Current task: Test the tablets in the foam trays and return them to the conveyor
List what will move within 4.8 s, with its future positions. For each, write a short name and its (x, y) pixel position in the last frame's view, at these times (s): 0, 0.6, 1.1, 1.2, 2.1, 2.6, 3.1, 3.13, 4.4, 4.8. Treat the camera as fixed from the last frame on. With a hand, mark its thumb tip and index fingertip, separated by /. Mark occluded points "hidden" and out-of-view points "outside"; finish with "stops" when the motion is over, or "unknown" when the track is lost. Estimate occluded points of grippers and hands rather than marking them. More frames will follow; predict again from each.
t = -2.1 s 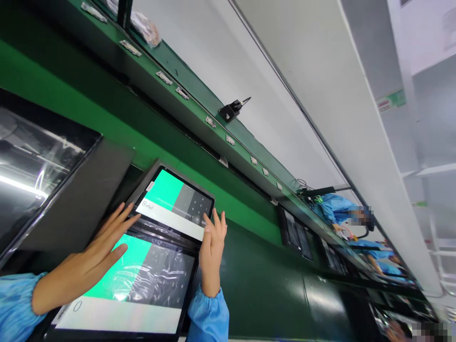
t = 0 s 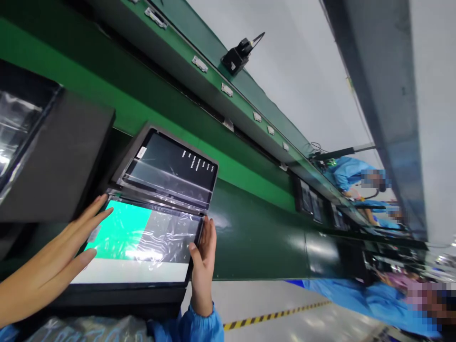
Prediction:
left hand: (92, 246)/(103, 211) (86, 243)/(98, 213) (77, 242)/(91, 210) (76, 242)/(91, 210) (80, 252)/(97, 223) (80, 255)/(101, 227) (89, 252)/(109, 226) (88, 252)/(108, 226) (83, 263)/(94, 251) (88, 255)/(94, 251)
right hand: (195, 242)/(212, 222) (128, 256)/(115, 237) (122, 236)/(107, 218) (119, 241)/(102, 225) (148, 257)/(133, 249) (171, 233)/(160, 216) (155, 268)/(139, 255) (155, 267)/(139, 255) (177, 265)/(166, 254) (192, 262)/(181, 253)

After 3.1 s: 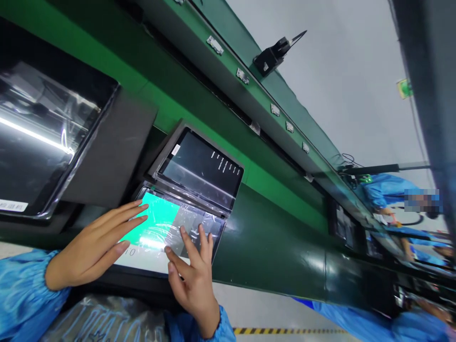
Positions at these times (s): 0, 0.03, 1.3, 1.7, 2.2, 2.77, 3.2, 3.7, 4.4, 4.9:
left hand: (126, 240)/(146, 220) (125, 240)/(145, 219) (120, 250)/(130, 241) (124, 243)/(128, 240) (93, 259)/(103, 259) (94, 256)/(97, 259) (114, 250)/(111, 252) (109, 251)/(113, 249) (114, 247)/(116, 248) (113, 246)/(121, 243)
right hand: (178, 264)/(166, 250) (178, 264)/(165, 250) (201, 266)/(194, 255) (216, 266)/(207, 255) (204, 269)/(195, 260) (208, 277)/(201, 265) (212, 275)/(208, 262) (213, 280)/(209, 264) (212, 274)/(208, 260) (215, 274)/(211, 262)

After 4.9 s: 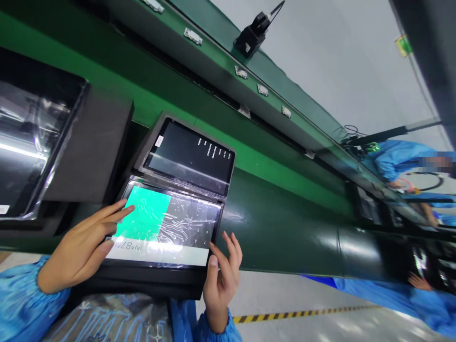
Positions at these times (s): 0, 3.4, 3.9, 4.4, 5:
black foam tray with two tablets: (177, 192) hidden hidden (312, 177) (312, 177)
black foam tray with two tablets: hidden (215, 184) (215, 184) (196, 190) (177, 197)

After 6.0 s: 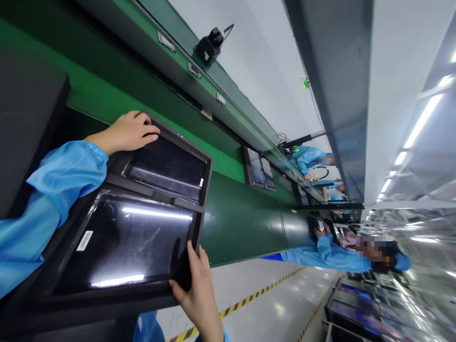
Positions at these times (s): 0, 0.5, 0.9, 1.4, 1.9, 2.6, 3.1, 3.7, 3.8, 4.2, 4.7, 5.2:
left hand: (156, 135)/(158, 133) (157, 134)/(159, 134) (156, 132)/(159, 133) (155, 130)/(158, 129) (153, 129)/(158, 128) (153, 128)/(158, 128) (153, 128)/(158, 128) (153, 128)/(158, 129) (152, 128)/(158, 129) (152, 128)/(157, 130) (138, 203)/(143, 206) (107, 213)/(121, 185)
right hand: (179, 281)/(188, 243) (176, 268)/(191, 236) (174, 202)/(170, 188) (168, 218)/(162, 201) (159, 250)/(152, 229) (148, 196)/(139, 185) (190, 229)/(184, 219) (160, 210)/(159, 203) (158, 207)/(158, 205) (184, 190)/(181, 184) (200, 183)/(214, 172) (199, 183)/(215, 170)

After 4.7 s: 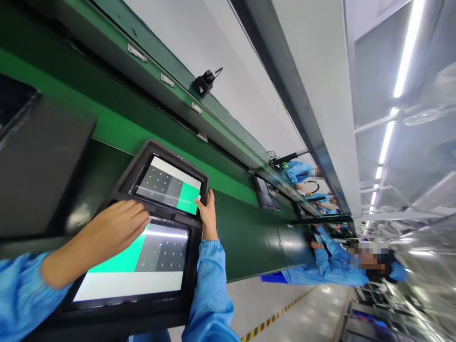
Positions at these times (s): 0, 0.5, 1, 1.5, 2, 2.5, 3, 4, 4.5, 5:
left hand: (144, 219)/(146, 222) (118, 228)/(133, 203) (105, 223)/(110, 196) (107, 224)/(112, 198) (107, 226)/(112, 201) (108, 226)/(111, 201) (100, 229)/(109, 201) (99, 228)/(109, 201) (98, 234)/(107, 205) unknown
right hand: (196, 199)/(209, 188) (195, 199)/(210, 187) (162, 178)/(156, 171) (186, 182)/(181, 177) (196, 200)/(213, 187) (195, 195)/(215, 185) (130, 254)/(119, 242) (121, 252)/(104, 236) (181, 254)/(206, 233) (184, 257)/(206, 238)

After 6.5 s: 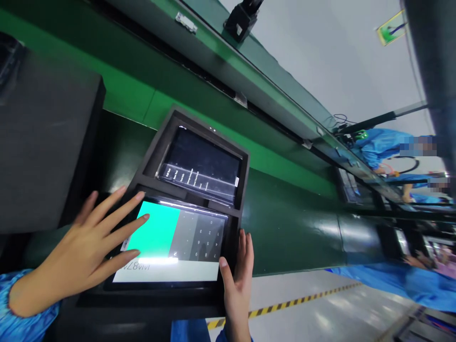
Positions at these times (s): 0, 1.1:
left hand: (132, 241)/(149, 222) (116, 227)/(134, 203)
right hand: (225, 254)/(248, 234) (189, 191)/(183, 179)

